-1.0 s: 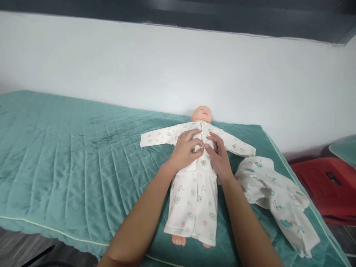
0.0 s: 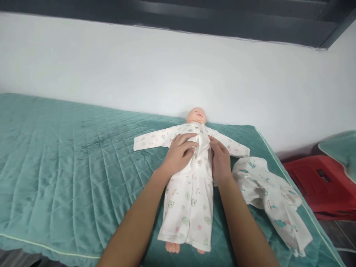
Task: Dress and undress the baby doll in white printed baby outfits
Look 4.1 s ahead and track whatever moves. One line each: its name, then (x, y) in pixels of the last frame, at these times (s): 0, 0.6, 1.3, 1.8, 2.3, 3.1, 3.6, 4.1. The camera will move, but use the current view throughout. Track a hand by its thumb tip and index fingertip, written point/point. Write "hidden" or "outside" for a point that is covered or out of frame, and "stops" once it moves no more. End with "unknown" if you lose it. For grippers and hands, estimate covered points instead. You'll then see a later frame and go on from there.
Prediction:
baby doll: (194, 162) (194, 162) (194, 162) (194, 162) (194, 162) (192, 152) (196, 154) (198, 154)
white printed baby shirt: (198, 147) (172, 144) (167, 145) (169, 149) (168, 150) stops
left hand: (193, 149)/(199, 148) (163, 133)/(161, 134) (160, 139)/(163, 136) (172, 137)/(176, 130) (164, 134)/(169, 129) (159, 135)/(163, 132) (154, 137)/(160, 134) (152, 140)/(157, 134)
right hand: (210, 142)/(207, 143) (215, 144)/(217, 142) (218, 146)/(220, 138) (214, 145)/(209, 135) (219, 136)/(213, 133) (164, 136)/(162, 133) (169, 135)/(169, 133) (168, 134)/(168, 130)

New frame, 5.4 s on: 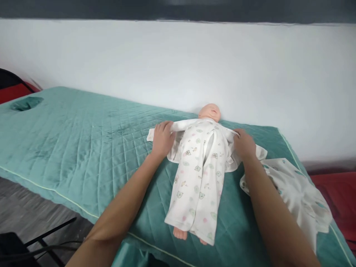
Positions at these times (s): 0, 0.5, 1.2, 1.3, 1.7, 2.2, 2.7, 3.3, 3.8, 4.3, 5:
baby doll: (204, 148) (199, 148) (197, 143) (197, 142) (193, 139) (191, 137) (196, 148) (196, 142) stops
white printed baby pants: (198, 184) (198, 184) (198, 184) (198, 184) (198, 184) (198, 184) (198, 184) (193, 177) (193, 173) (191, 175) (191, 177)
left hand: (174, 131)/(175, 122) (230, 137)/(229, 136) (227, 142)/(230, 138) (228, 141)/(230, 139) (226, 131)/(230, 128) (220, 128)/(226, 124) (225, 132)/(224, 126) (181, 124)/(184, 127) (199, 123)/(196, 117) (199, 128)/(198, 123) (198, 126)/(193, 132)
right hand: (236, 136)/(233, 132) (236, 134)/(233, 134) (240, 135)/(237, 136) stops

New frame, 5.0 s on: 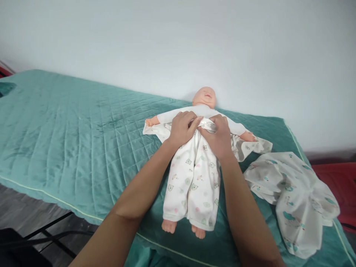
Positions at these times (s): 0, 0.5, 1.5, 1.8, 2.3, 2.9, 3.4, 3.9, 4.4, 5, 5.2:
white printed baby pants: (194, 174) (192, 180) (194, 182) (194, 181) (194, 180) (195, 174) (196, 179) (196, 184) (196, 183) (195, 205) (194, 224)
left hand: (201, 117)/(194, 125) (192, 123)/(182, 136) (186, 143)/(183, 142) (188, 142)/(183, 140) (187, 141)/(182, 141) (188, 144)/(183, 144) (185, 159)/(183, 154) (183, 181)/(178, 184) (191, 229)/(185, 183) (173, 242)/(180, 211) outside/(178, 252)
right hand: (201, 127)/(208, 127) (208, 123)/(214, 138) (210, 152)/(212, 152) (212, 151)/(221, 159) (210, 166)/(212, 159) (210, 155)/(216, 160) (208, 169)/(219, 178) (209, 172)/(214, 172) (202, 213)/(207, 191) (206, 258)/(211, 226) outside/(220, 264)

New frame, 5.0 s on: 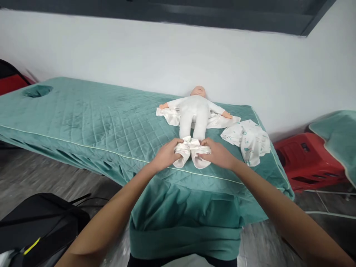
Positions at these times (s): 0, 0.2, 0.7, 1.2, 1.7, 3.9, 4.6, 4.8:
baby doll: (195, 111) (195, 111) (195, 111) (195, 111) (195, 111) (198, 112) (142, 102) (135, 101)
white printed baby pants: (192, 152) (192, 159) (204, 165) (259, 227) (238, 230) (166, 134) stops
left hand: (181, 155)/(184, 143) (177, 161)/(184, 152) (175, 142)/(173, 128) (232, 144)/(204, 133) (214, 172)/(172, 161) unknown
right hand: (198, 155)/(200, 147) (201, 159)/(203, 152) (210, 151)/(229, 156) unknown

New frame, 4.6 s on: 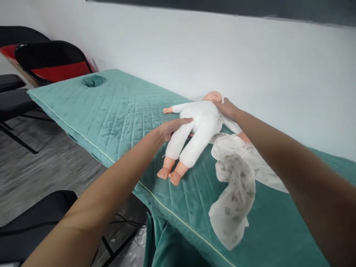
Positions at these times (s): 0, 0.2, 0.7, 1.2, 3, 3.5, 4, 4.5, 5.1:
baby doll: (200, 122) (189, 118) stops
white printed baby shirt: (259, 162) (259, 162) (284, 172) (286, 175) outside outside outside (18, 266) outside
white printed baby pants: (234, 189) (234, 189) (234, 189) (305, 219) outside outside outside outside outside
left hand: (194, 116)/(195, 128) (182, 114)/(184, 125) (207, 154)/(204, 156) (287, 219)/(312, 198) outside/(285, 224) unknown
right hand: (211, 102)/(222, 100) (200, 100)/(209, 99) (250, 140)/(256, 144) (308, 170)/(290, 163) outside/(314, 244) outside/(308, 258) outside/(307, 259) outside/(314, 262) outside

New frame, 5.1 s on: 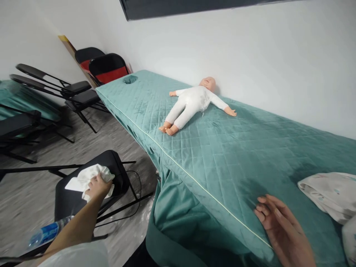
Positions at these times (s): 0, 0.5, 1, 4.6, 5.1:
white printed baby shirt: (92, 178) (91, 181) (101, 182) (112, 183) (112, 183)
white printed baby pants: (99, 180) (98, 182) (106, 182) (113, 186) (113, 186)
left hand: (112, 176)/(102, 174) (106, 181)/(102, 176) (112, 184)/(108, 179) unknown

